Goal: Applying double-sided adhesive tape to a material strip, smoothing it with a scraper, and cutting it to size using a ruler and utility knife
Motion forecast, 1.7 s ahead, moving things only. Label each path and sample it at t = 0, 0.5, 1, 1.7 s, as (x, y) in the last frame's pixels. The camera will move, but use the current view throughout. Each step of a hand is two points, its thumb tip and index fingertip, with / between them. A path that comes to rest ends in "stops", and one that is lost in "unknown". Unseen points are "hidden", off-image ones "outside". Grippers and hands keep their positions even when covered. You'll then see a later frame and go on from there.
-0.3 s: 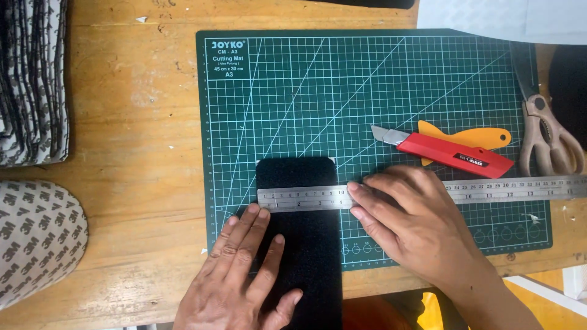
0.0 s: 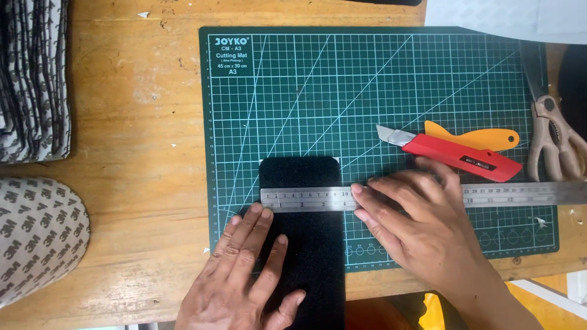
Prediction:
left hand: (310, 296)/(285, 238) (308, 293)/(286, 238) (306, 295)/(286, 239) (297, 295)/(284, 241)

